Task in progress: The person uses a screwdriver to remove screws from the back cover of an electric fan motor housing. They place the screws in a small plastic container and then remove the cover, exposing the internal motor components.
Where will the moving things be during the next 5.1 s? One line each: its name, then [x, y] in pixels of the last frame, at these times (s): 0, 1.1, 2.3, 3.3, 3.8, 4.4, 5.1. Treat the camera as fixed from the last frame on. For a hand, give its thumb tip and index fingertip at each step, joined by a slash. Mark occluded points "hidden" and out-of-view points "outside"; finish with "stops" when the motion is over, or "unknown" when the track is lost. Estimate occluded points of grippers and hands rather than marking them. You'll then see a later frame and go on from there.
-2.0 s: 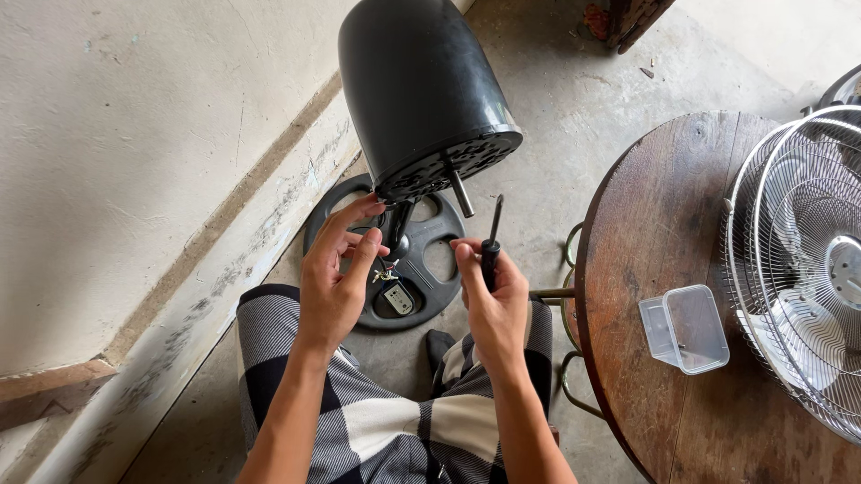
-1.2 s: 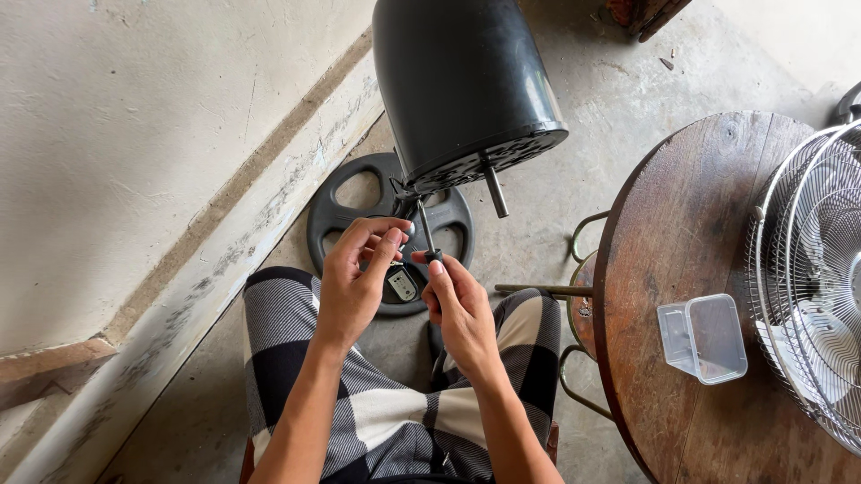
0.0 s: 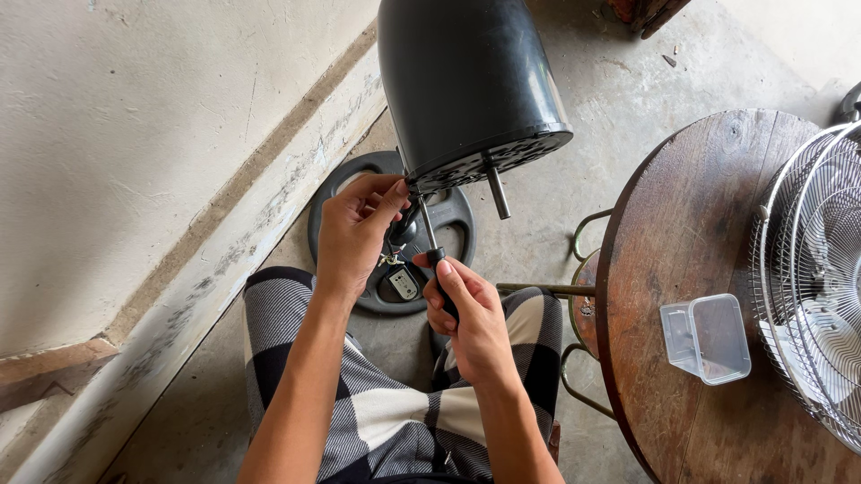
left hand: [408, 187]/[413, 185] [410, 194]/[413, 202] [425, 226]/[412, 200] [425, 223]/[416, 201] [422, 222]/[411, 201] [427, 229]/[410, 199] [425, 229]/[407, 198]
right hand: [446, 264]/[416, 263] [446, 268]/[426, 264] [438, 273]/[444, 253] [454, 279]/[411, 281] [453, 284]/[426, 287] [448, 288]/[426, 284] [438, 290]/[424, 278]

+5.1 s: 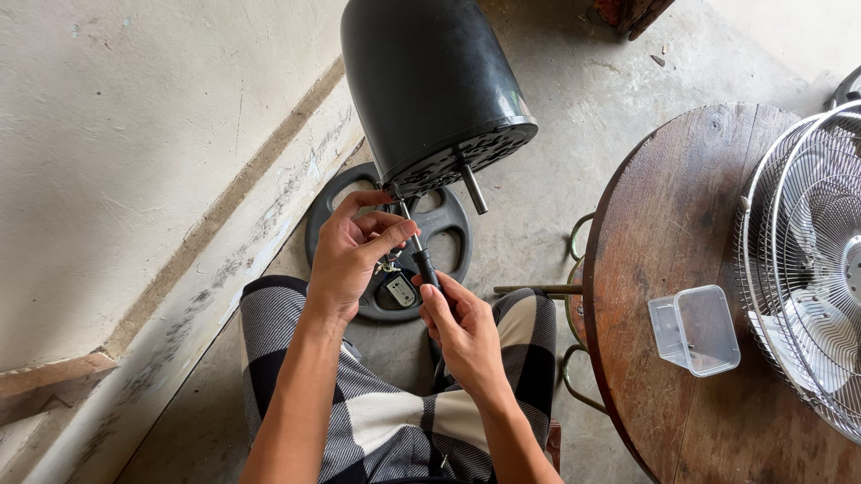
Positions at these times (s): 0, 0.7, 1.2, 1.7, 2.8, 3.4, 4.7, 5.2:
black-handled screwdriver: [421, 258] [418, 258] [418, 258] [413, 261] [411, 263] [409, 265] [402, 257] [406, 257]
left hand: [410, 229]/[393, 200] [407, 226]/[393, 201] [413, 232]/[394, 200] [407, 231]/[391, 201] [411, 252]/[405, 239] [410, 259]/[412, 250] [373, 233]/[390, 221] [368, 206]/[387, 193]
right hand: [426, 289]/[413, 279] [417, 292]/[422, 268] [416, 293]/[426, 267] [434, 288]/[402, 275] [421, 300]/[401, 288] [431, 294]/[398, 283] [417, 309]/[402, 293] [421, 302]/[399, 291]

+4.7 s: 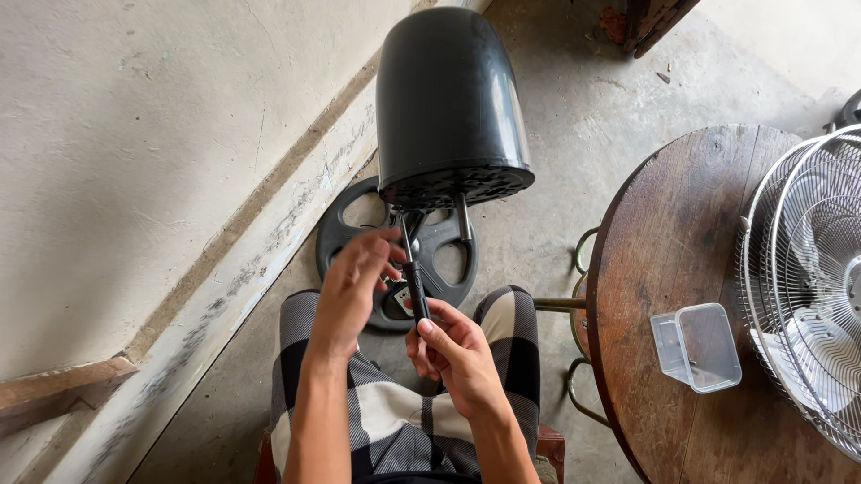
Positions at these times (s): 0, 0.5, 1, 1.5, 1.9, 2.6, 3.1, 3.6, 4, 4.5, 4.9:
black-handled screwdriver: [412, 270] [415, 271] [428, 274] stops
left hand: [384, 248]/[400, 236] [380, 222]/[398, 209] [412, 238]/[407, 220] [418, 241]/[408, 220] [422, 245]/[407, 220] [437, 283]/[404, 223] [436, 278]/[404, 221] [386, 234]/[402, 227] [394, 244]/[400, 224] [427, 279]/[402, 222] [428, 281]/[399, 220]
right hand: [425, 321]/[410, 305] [429, 314]/[408, 303] [447, 315]/[426, 303] [442, 317]/[428, 302] [437, 317]/[437, 298] [447, 321]/[427, 309] [450, 317]/[420, 322] [443, 319]/[422, 315] [444, 320]/[429, 312] [438, 323]/[433, 307] [434, 326]/[435, 308]

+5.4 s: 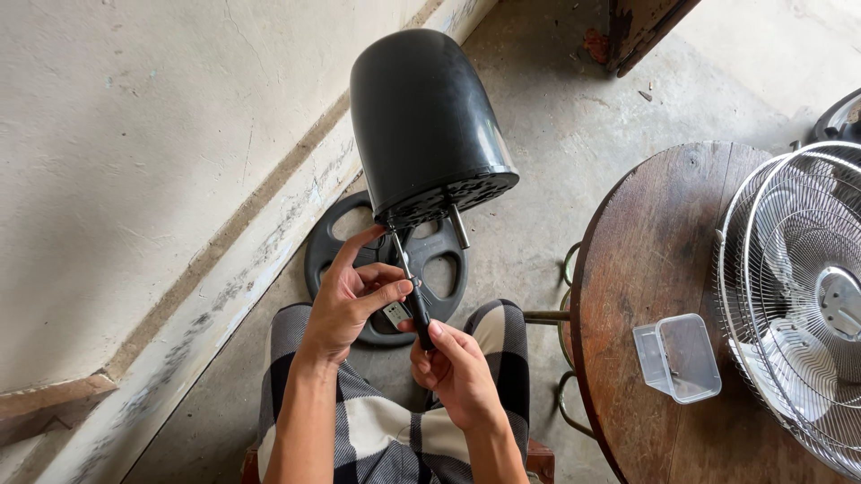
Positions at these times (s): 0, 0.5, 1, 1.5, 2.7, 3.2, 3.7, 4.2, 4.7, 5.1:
left hand: [406, 287]/[384, 228] [405, 285]/[385, 225] [412, 293]/[384, 230] [410, 290]/[386, 228] [412, 285]/[385, 224] [407, 282]/[384, 227] [404, 281]/[385, 225] [410, 282]/[382, 226] [409, 281]/[403, 257] [408, 287]/[409, 278]
right hand: [436, 320]/[403, 326] [429, 322]/[407, 323] [424, 328]/[405, 324] [420, 329]/[408, 320] [412, 333]/[418, 314] [431, 320]/[398, 328] [421, 324]/[399, 323] [421, 325]/[400, 321] [416, 328]/[406, 316] [410, 332]/[408, 315]

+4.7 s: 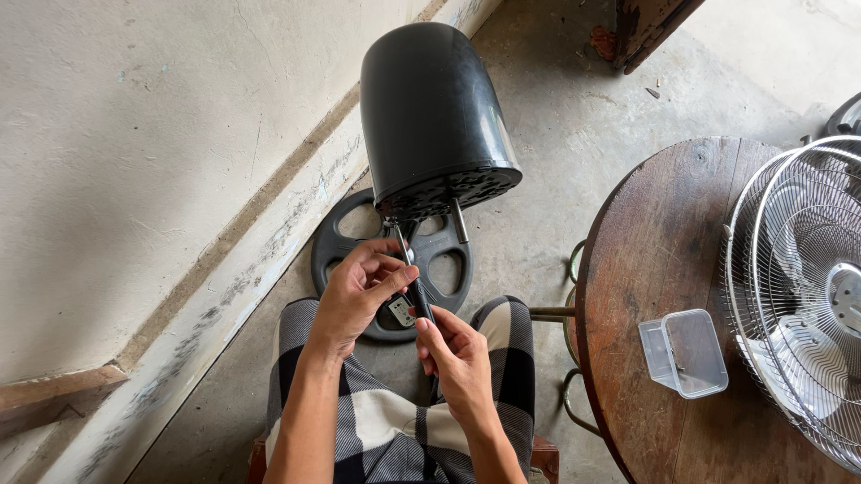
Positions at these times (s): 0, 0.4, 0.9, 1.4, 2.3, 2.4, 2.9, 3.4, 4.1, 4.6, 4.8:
left hand: [413, 274]/[407, 250] [412, 279]/[412, 270] [406, 279]/[414, 270] [400, 272]/[406, 263] [401, 280]/[401, 267] [400, 280]/[402, 269] [367, 242]/[380, 215] [387, 257]/[382, 217] [403, 283]/[375, 215] [405, 281]/[379, 217] [409, 277]/[380, 216]
right hand: [419, 320]/[409, 309] [414, 325]/[412, 308] [433, 315]/[400, 317] [413, 326]/[401, 314] [408, 330]/[397, 317] [417, 325]/[392, 320] [418, 326]/[394, 323] [416, 327]/[398, 323] [415, 325]/[404, 319] [416, 326]/[414, 311] [417, 325]/[420, 309]

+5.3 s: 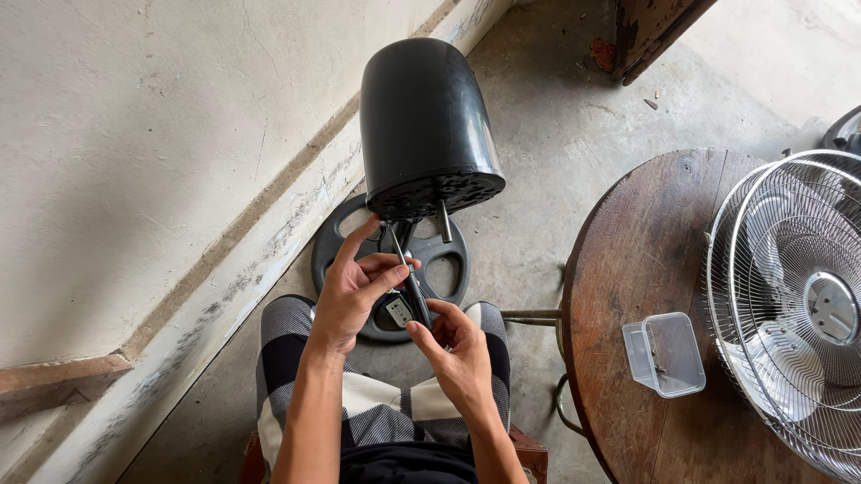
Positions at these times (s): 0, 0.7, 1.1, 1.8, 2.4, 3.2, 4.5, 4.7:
left hand: [401, 270]/[380, 217] [394, 272]/[384, 217] [395, 267]/[384, 216] [397, 265]/[382, 215] [368, 237]/[378, 219] [379, 227]/[383, 231] stops
right hand: [409, 326]/[419, 305] [419, 322]/[409, 304] [413, 325]/[413, 303] [411, 327]/[411, 306] [421, 316]/[400, 315] stops

